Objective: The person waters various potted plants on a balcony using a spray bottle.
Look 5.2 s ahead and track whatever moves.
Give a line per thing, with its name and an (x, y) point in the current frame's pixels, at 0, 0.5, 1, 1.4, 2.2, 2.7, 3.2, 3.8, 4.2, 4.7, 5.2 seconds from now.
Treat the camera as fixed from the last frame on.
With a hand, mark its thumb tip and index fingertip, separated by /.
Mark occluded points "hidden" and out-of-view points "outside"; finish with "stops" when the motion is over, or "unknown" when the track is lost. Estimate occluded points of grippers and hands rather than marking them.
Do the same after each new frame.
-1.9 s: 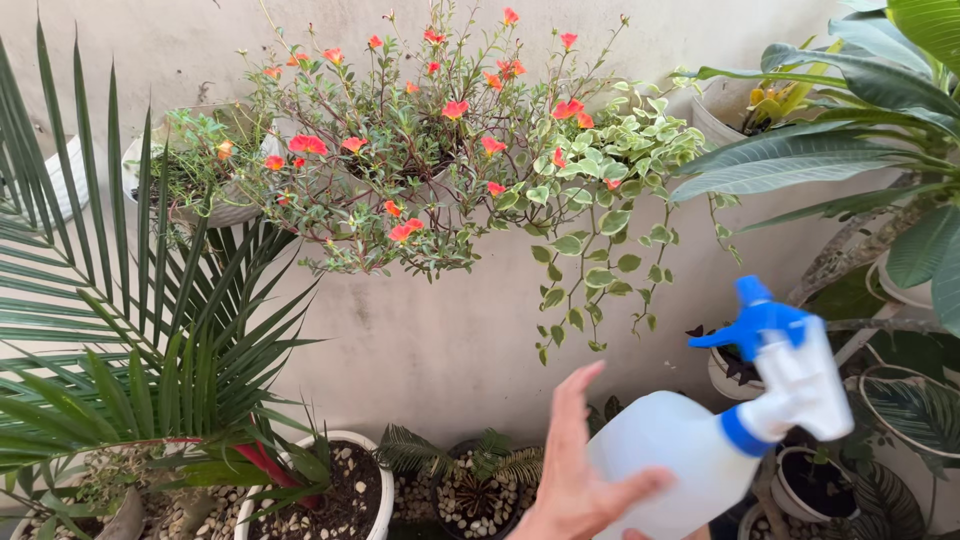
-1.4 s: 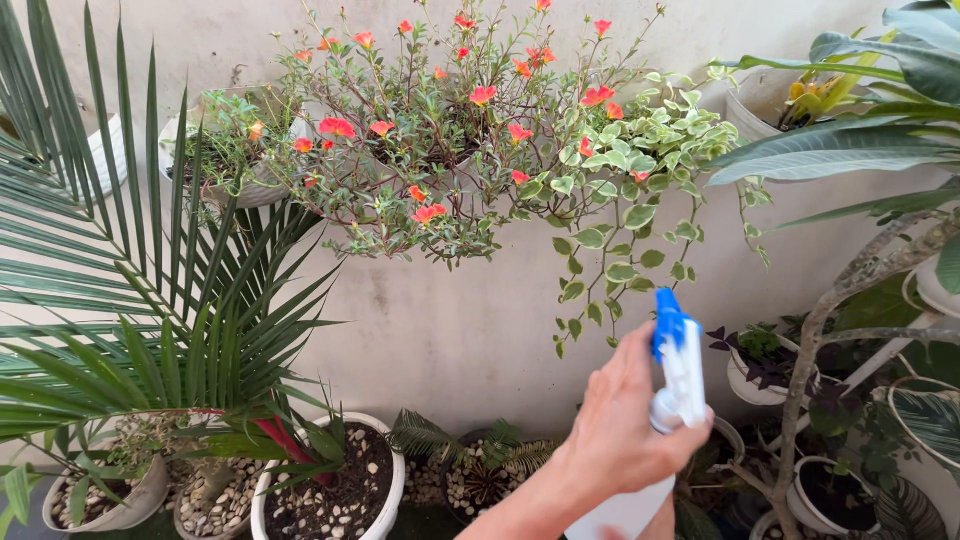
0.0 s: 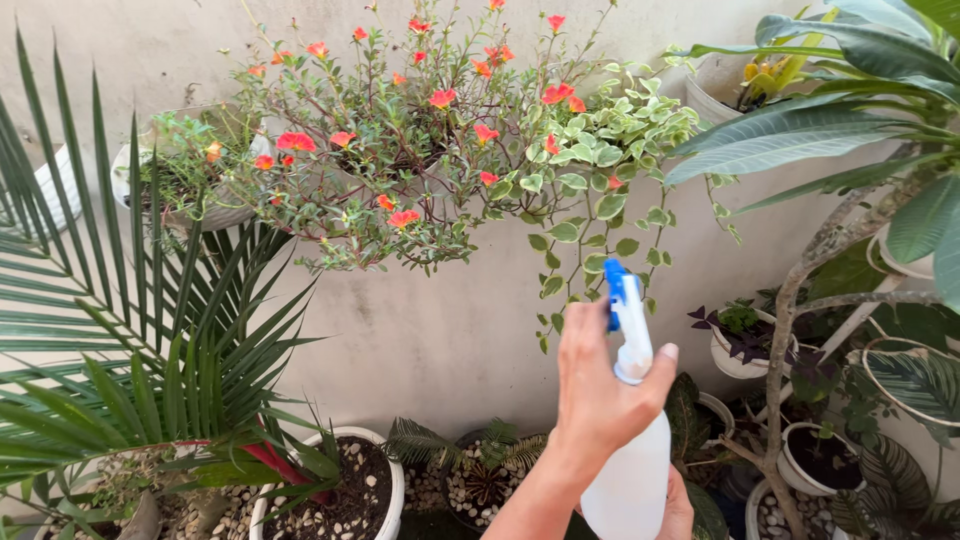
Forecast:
white spray bottle with blue nozzle: (633, 442) (623, 444) (635, 447) (651, 451) (647, 455) (643, 453) (634, 453) (624, 424) (599, 401) (644, 423) (680, 449)
left hand: (663, 345)/(625, 312) (653, 351)/(610, 314) (674, 354)/(632, 321) (702, 365)/(657, 323) (694, 368)/(646, 347) (689, 370)/(642, 343) (680, 380)/(629, 345) (658, 484)/(602, 357) (633, 438)/(577, 357) (677, 477)/(612, 367) (726, 516)/(638, 381)
right hand: (654, 453)/(625, 423) (644, 450)/(616, 423) (647, 445)/(620, 420) (649, 441)/(622, 418) (652, 443)/(624, 421) (654, 445)/(626, 421) (649, 437)/(614, 402) (640, 432)/(603, 400) (651, 411)/(696, 304) (631, 363)/(640, 302) (672, 347)/(673, 333)

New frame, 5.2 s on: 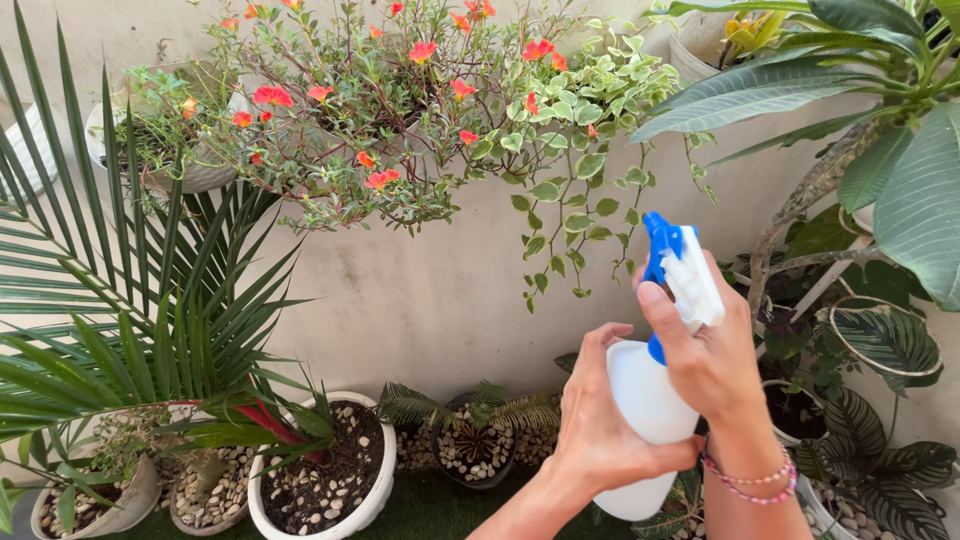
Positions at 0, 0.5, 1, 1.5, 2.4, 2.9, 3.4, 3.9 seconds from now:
white spray bottle with blue nozzle: (654, 384) (695, 395) (726, 392) (737, 388) (741, 388) (737, 387) (729, 388) (727, 387)
left hand: (696, 444)/(618, 327) (745, 460)/(661, 341) (773, 452)/(689, 346) (782, 448)/(702, 346) (787, 445)/(709, 345) (783, 445)/(704, 346) (772, 443)/(698, 347) (771, 442)/(699, 348)
right hand: (647, 287)/(650, 275) (695, 292)/(692, 283) (719, 286)/(715, 289) (736, 286)/(723, 280) (741, 283)/(728, 285) (746, 284)/(718, 283) (735, 287)/(710, 278) (736, 288)/(710, 274)

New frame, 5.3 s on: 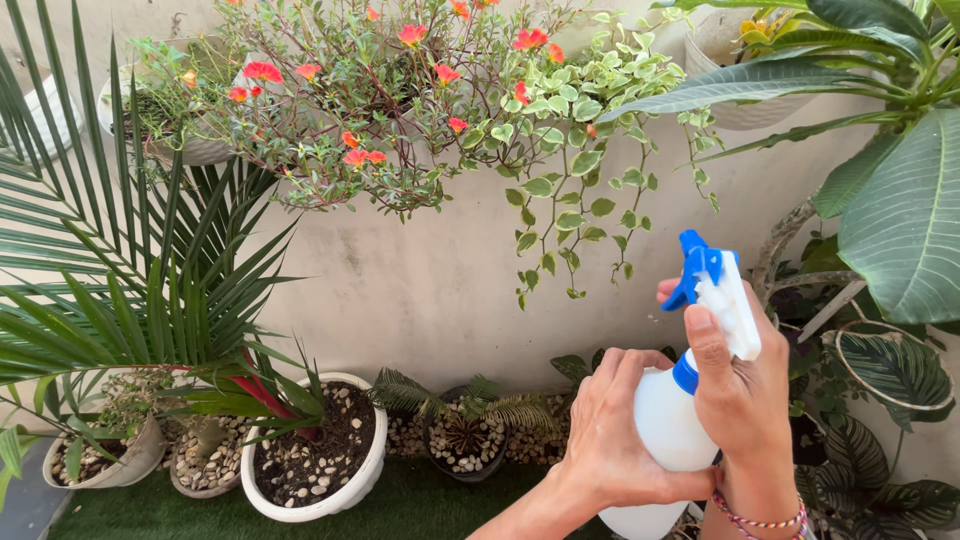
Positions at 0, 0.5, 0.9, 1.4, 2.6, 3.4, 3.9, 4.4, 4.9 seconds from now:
white spray bottle with blue nozzle: (677, 405) (679, 406) (677, 406) (669, 400) (663, 399) (688, 412) (685, 411) (671, 402) (650, 395)
left hand: (709, 472)/(662, 370) (711, 474)/(663, 376) (711, 473)/(662, 375) (703, 468)/(655, 369) (699, 462)/(649, 362) (718, 478)/(672, 376) (715, 478)/(670, 375) (703, 470)/(658, 364) (679, 460)/(637, 360)
right hand: (699, 305)/(681, 293) (702, 307)/(683, 290) (700, 304)/(684, 296) (688, 301)/(669, 291) (670, 295)/(663, 295) (710, 311)/(691, 296) (705, 310)/(688, 295) (690, 301)/(674, 292) (668, 294)/(650, 284)

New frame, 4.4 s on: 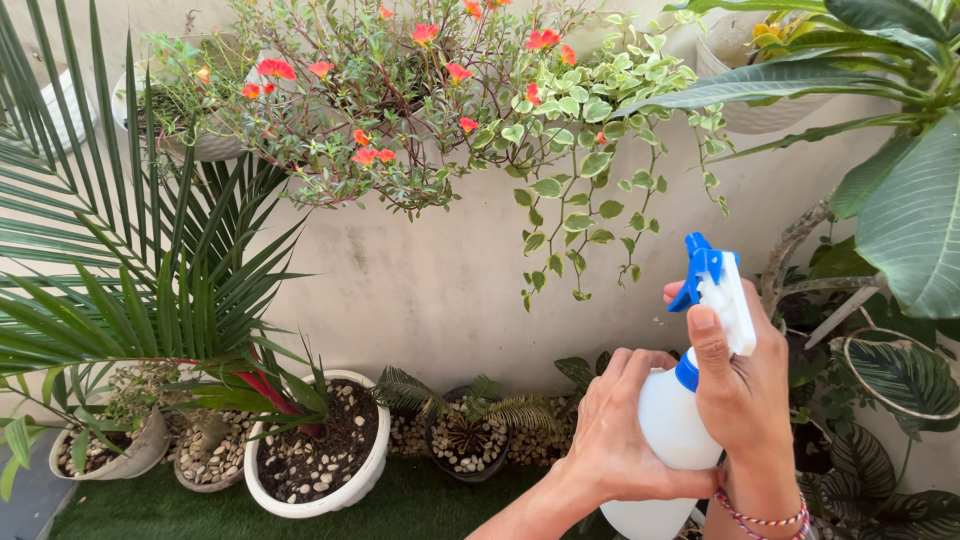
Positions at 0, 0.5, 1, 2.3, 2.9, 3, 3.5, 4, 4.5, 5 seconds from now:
white spray bottle with blue nozzle: (681, 405) (660, 397) (629, 383) (595, 384) (621, 406) (627, 409) (638, 411) (640, 410) (652, 409) (661, 406)
left hand: (711, 474)/(667, 367) (688, 464)/(646, 363) (657, 449)/(623, 354) (618, 446)/(593, 351) (638, 474)/(619, 380) (645, 476)/(624, 382) (655, 475)/(636, 384) (657, 477)/(637, 384) (671, 475)/(645, 381) (694, 464)/(651, 378)
right hand: (703, 304)/(686, 296) (681, 296)/(662, 287) (645, 287)/(638, 277) (604, 295)/(604, 289) (641, 323)/(639, 304) (647, 322)/(646, 311) (661, 321)/(656, 311) (666, 320)/(657, 316) (673, 320)/(663, 313) (680, 315)/(668, 303)

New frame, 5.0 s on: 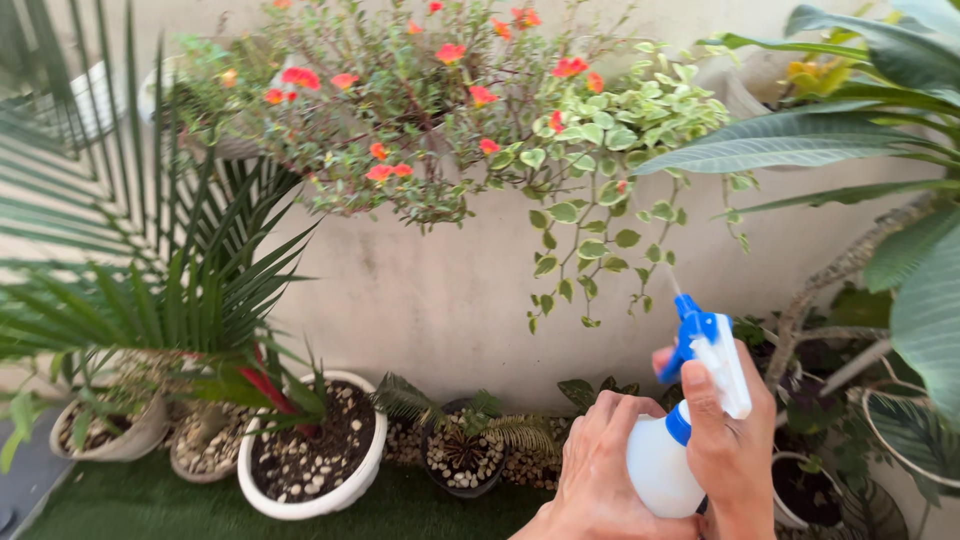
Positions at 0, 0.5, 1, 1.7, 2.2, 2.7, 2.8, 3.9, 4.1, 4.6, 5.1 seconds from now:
white spray bottle with blue nozzle: (667, 450) (612, 439) (499, 452) (377, 413) (413, 385) (456, 381) (455, 378) (403, 338) (407, 329) (461, 354) (476, 371)
left hand: (697, 514)/(658, 418) (642, 491)/(601, 407) (532, 503)/(499, 418) (426, 483)/(399, 373) (457, 461)/(429, 343) (495, 449)/(465, 348) (496, 449)/(467, 348) (437, 395)/(420, 304) (439, 387)/(422, 295) (482, 430)/(462, 316) (492, 446)/(463, 332)
right hand: (694, 361)/(682, 344) (621, 359)/(612, 337) (500, 364)/(513, 351) (339, 300)/(385, 275) (384, 258)/(413, 245) (443, 262)/(455, 261) (439, 263)/(450, 256) (380, 218)/(409, 223) (391, 210)/(417, 223) (485, 247)/(486, 248) (489, 258)/(486, 245)

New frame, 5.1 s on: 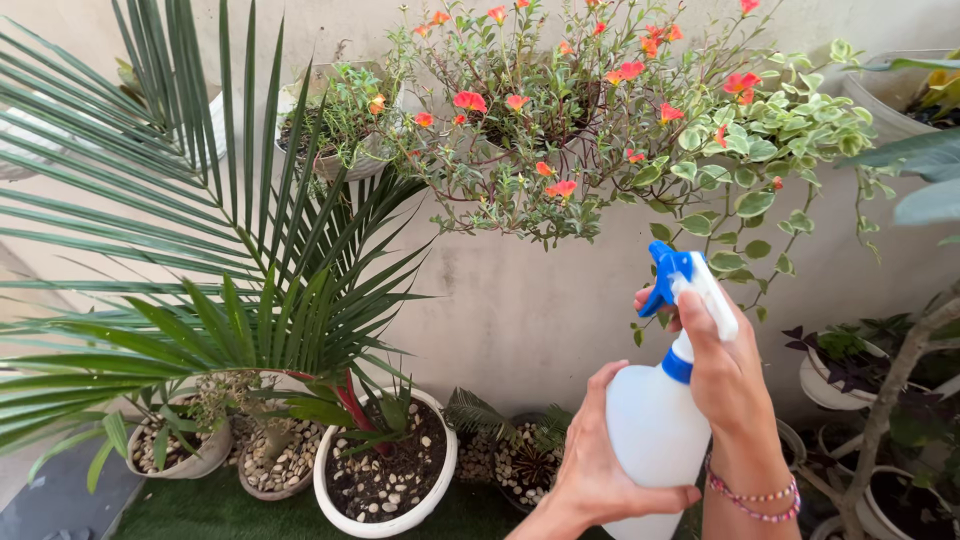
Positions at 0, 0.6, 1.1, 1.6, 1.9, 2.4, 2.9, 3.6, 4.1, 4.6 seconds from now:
white spray bottle with blue nozzle: (662, 408) (661, 344) (653, 321) (646, 328) (635, 338) (612, 343) (599, 329) (578, 311) stops
left hand: (690, 490)/(619, 362) (688, 421)/(622, 307) (675, 395)/(615, 288) (667, 403)/(608, 292) (656, 415)/(600, 301) (637, 420)/(582, 303) (631, 405)/(566, 294) (614, 388)/(551, 279) (600, 381)/(545, 274) (604, 391)/(546, 274)
right hand: (690, 290)/(658, 273) (680, 213)/(656, 218) (672, 188)/(655, 202) (668, 199)/(651, 199) (658, 215)/(640, 208) (629, 227)/(611, 222) (605, 201)/(588, 203) (557, 166)/(559, 195) (543, 161)/(547, 184) (564, 172)/(561, 173)

